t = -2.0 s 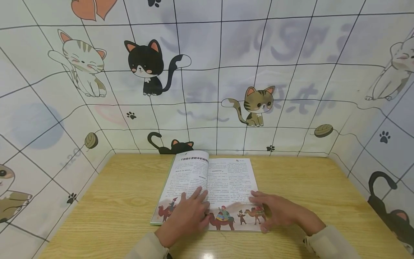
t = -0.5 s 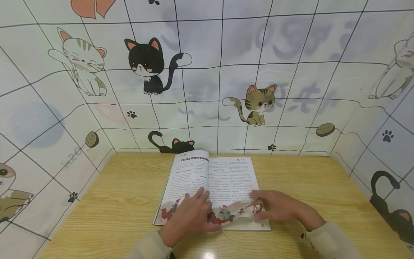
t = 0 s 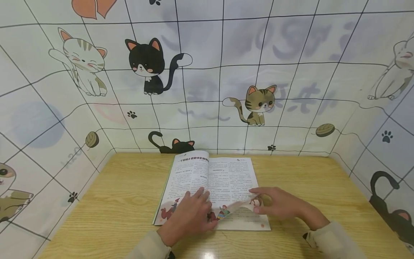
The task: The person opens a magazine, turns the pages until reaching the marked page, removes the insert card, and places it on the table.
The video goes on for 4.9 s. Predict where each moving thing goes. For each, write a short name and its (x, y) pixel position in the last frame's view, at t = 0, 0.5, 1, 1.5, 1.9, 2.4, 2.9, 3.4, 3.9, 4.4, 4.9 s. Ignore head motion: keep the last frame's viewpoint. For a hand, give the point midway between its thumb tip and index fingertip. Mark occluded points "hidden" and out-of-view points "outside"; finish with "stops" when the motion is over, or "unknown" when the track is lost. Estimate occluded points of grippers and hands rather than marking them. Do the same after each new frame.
left hand: (213, 219) (228, 210) (218, 214) (212, 208) (211, 209) (210, 211) (210, 211) (210, 210) (211, 210) (216, 215) (217, 218)
right hand: (255, 200) (258, 187) (260, 191) (258, 212) (258, 212) (258, 212) (258, 213) (258, 212) (257, 211) (254, 207) (254, 203)

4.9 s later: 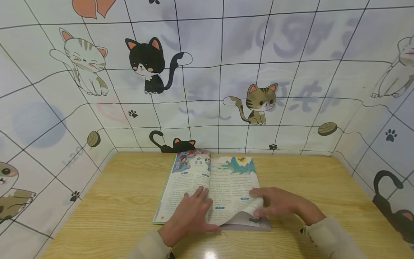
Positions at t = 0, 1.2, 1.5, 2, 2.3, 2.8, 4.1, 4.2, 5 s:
left hand: (217, 217) (226, 211) (217, 209) (213, 214) (212, 209) (211, 209) (217, 215) (217, 215) (218, 210)
right hand: (255, 203) (260, 180) (258, 206) (258, 212) unknown

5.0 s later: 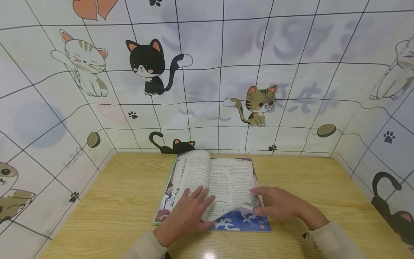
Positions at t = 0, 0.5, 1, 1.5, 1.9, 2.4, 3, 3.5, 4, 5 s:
left hand: (218, 211) (228, 215) (220, 212) (215, 215) (213, 215) (212, 214) (211, 208) (210, 207) (210, 208) (218, 211)
right hand: (255, 200) (256, 183) (258, 195) (258, 214) (258, 214) (258, 214) (258, 214) (257, 212) (255, 210) (251, 197)

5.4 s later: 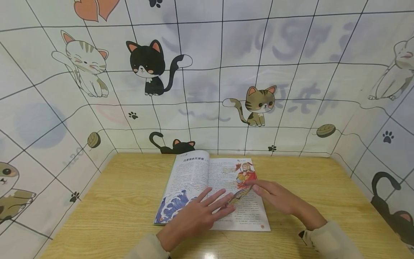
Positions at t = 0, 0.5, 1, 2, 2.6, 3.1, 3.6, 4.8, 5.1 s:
left hand: (227, 213) (214, 214) (212, 215) (210, 208) (210, 208) (210, 208) (216, 214) (226, 213) (227, 215)
right hand: (253, 185) (254, 188) (258, 213) (258, 213) (257, 212) (256, 210) (255, 209) (252, 192) (256, 183)

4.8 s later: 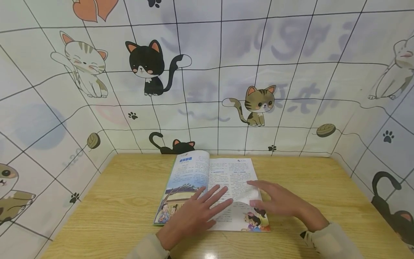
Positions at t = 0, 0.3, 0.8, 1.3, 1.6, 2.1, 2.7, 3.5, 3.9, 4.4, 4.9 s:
left hand: (226, 214) (227, 215) (221, 215) (213, 215) (211, 212) (211, 210) (211, 210) (211, 210) (216, 214) (213, 219) (219, 210)
right hand: (252, 192) (256, 183) (257, 208) (257, 213) (258, 214) (257, 214) (258, 213) (255, 210) (251, 203) (247, 203) (250, 191)

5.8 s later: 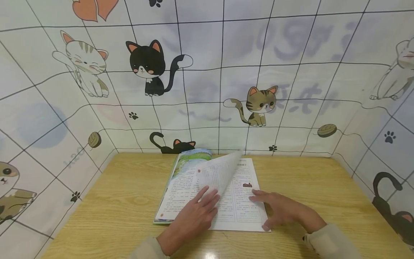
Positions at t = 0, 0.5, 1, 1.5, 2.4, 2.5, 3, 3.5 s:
right hand: (258, 214) (259, 214) (259, 214) (258, 214) (256, 210) (255, 209) (252, 200) (248, 194)

